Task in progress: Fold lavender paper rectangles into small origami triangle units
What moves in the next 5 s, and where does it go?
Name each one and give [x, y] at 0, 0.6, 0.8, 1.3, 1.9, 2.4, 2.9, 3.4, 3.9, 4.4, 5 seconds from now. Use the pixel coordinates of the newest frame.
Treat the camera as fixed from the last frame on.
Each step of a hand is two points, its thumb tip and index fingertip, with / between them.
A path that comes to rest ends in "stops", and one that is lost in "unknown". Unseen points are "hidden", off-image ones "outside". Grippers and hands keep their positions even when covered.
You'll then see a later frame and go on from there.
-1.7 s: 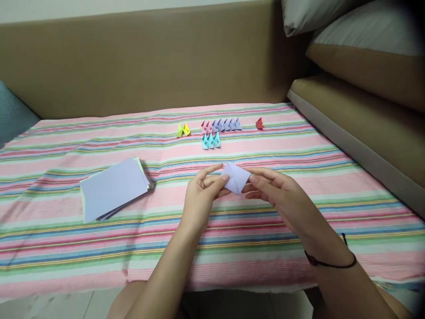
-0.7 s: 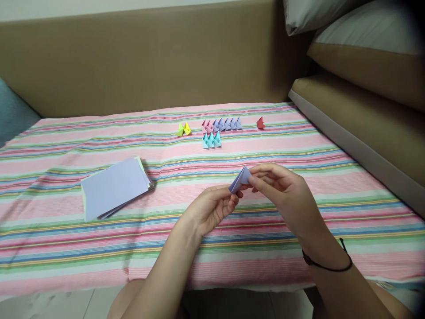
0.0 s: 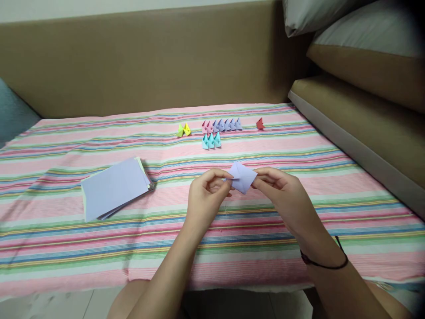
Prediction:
folded lavender origami paper: [242, 176] [242, 175] [240, 177] [236, 178] [238, 178] [237, 180] [242, 182] [244, 180] [240, 184] [237, 188] [230, 177]
left hand: [235, 181]/[233, 180] [237, 181]/[237, 181] [235, 182]/[231, 165] [228, 178]/[233, 175] [231, 173]/[229, 167] [234, 179]/[236, 171] [241, 188]/[237, 180] [236, 185]/[239, 183] [235, 178]/[230, 171] [241, 187]/[233, 167] [231, 180]/[220, 166]
right hand: [251, 178]/[246, 175] [252, 176]/[245, 176] [247, 180]/[244, 178] [247, 184]/[245, 178] [248, 182]/[250, 171] [252, 180]/[245, 173] [248, 183]/[249, 179] [252, 186]/[248, 183] [246, 182]/[245, 180] [242, 183]/[245, 187] [239, 190]/[237, 184]

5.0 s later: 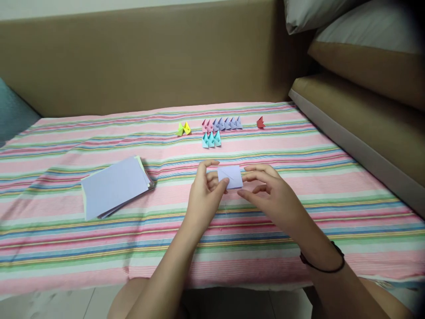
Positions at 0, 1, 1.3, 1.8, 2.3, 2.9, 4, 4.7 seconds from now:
folded lavender origami paper: [230, 176] [243, 176] [245, 177] [244, 178] [243, 183] [242, 184] [249, 185] [247, 192]
left hand: [230, 179]/[220, 165] [236, 184]/[244, 180] [238, 186]/[245, 182] [237, 179]/[237, 179] [236, 179]/[234, 175] [237, 177]/[238, 180] [245, 184]/[239, 187] [246, 187]/[245, 184]
right hand: [238, 189]/[237, 183] [256, 183]/[246, 178] [258, 182]/[250, 179] [257, 179]/[257, 177] [249, 178]/[253, 179] [247, 179]/[249, 178] [248, 180]/[247, 185] [245, 190]/[247, 198]

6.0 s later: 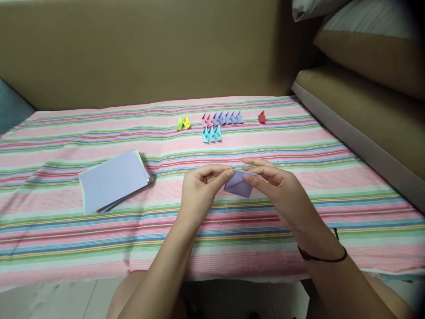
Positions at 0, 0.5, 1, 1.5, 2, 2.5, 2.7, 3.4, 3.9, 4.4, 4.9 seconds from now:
folded lavender origami paper: [239, 183] [239, 184] [238, 182] [241, 183] [241, 183] [240, 180] [241, 180] [235, 160] [237, 167] [238, 170] [234, 169]
left hand: [235, 171]/[235, 171] [235, 171]/[235, 172] [234, 172]/[233, 171] [236, 172]/[235, 170] [236, 173]/[234, 171] [233, 170]/[232, 170] [234, 170]/[233, 171] [230, 168]/[223, 171] [237, 176]/[232, 177] [244, 183]/[237, 190] [241, 180]/[237, 184]
right hand: [243, 176]/[241, 176] [251, 175]/[251, 183] [240, 174]/[238, 181] [236, 179]/[234, 178] [230, 183]/[229, 179] [225, 190]/[224, 185] [225, 190]/[224, 185] [242, 172]/[241, 167] [243, 174]/[240, 177] [240, 178]/[237, 180] [246, 178]/[241, 181]

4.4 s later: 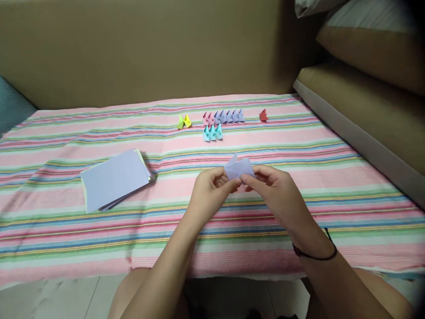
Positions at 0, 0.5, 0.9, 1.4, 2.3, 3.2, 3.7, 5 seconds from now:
folded lavender origami paper: [239, 168] [236, 167] [239, 168] [243, 176] [244, 170] [252, 164] [281, 223] [291, 227]
left hand: [245, 181]/[239, 188] [242, 178]/[238, 182] [244, 180]/[236, 190] [243, 174]/[240, 192] [253, 183]/[243, 192] [269, 180]/[249, 193] [257, 227]/[282, 217] [288, 233]/[282, 224]
right hand: [242, 176]/[238, 178] [247, 176]/[242, 179] [244, 175]/[238, 178] [243, 176]/[240, 184] [248, 176]/[245, 180] [272, 185]/[261, 173] [301, 233]/[295, 233] [307, 236]/[307, 236]

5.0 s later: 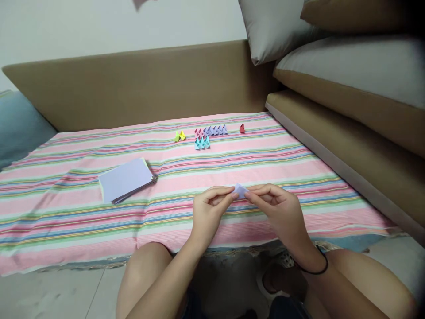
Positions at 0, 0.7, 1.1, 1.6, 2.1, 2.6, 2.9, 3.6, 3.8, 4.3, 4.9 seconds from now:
folded lavender origami paper: [240, 191] [237, 193] [237, 194] [238, 198] [234, 196] [229, 194] [232, 195] [232, 192] [231, 190] [230, 185] [235, 194]
left hand: [238, 195]/[237, 191] [233, 192]/[229, 191] [236, 193]/[229, 192] [237, 195]/[236, 193] [232, 190]/[230, 188] [228, 188]/[227, 188] [227, 187]/[228, 192] [226, 187]/[226, 192] [225, 187]/[226, 191] [225, 186]/[224, 189] [237, 199]/[235, 197]
right hand: [247, 194]/[250, 196] [243, 201]/[245, 195] [246, 196]/[249, 199] [242, 199]/[250, 195] [237, 195]/[239, 197] [238, 189]/[234, 195] [228, 196]/[229, 205] [225, 197]/[224, 214] [223, 199]/[224, 217] [229, 194]/[235, 213] [234, 200]/[234, 200]

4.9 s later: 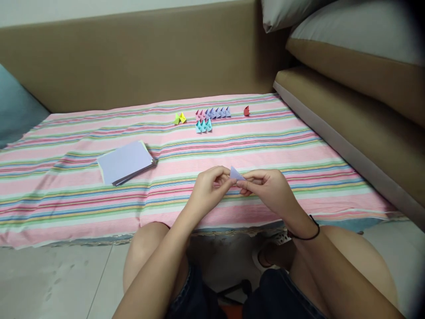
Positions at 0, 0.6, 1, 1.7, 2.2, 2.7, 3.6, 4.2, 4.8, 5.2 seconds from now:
folded lavender origami paper: [236, 176] [231, 187] [239, 195] [233, 182] [233, 177] [232, 175] [235, 187] [227, 166] [223, 169] [225, 170]
left hand: [239, 181]/[236, 180] [238, 179]/[235, 188] [240, 184]/[238, 197] [242, 186]/[233, 185] [239, 181]/[232, 182] [237, 177]/[231, 179] [235, 182]/[235, 193] [228, 174]/[226, 173] [223, 173]/[219, 178] [230, 176]/[224, 176]
right hand: [236, 182]/[235, 182] [235, 185]/[234, 194] [241, 187]/[242, 196] [241, 179]/[238, 183] [244, 174]/[239, 178] [241, 175]/[243, 180] [239, 179]/[245, 194] [231, 168]/[229, 168] [222, 171]/[222, 171] [232, 159]/[227, 166]

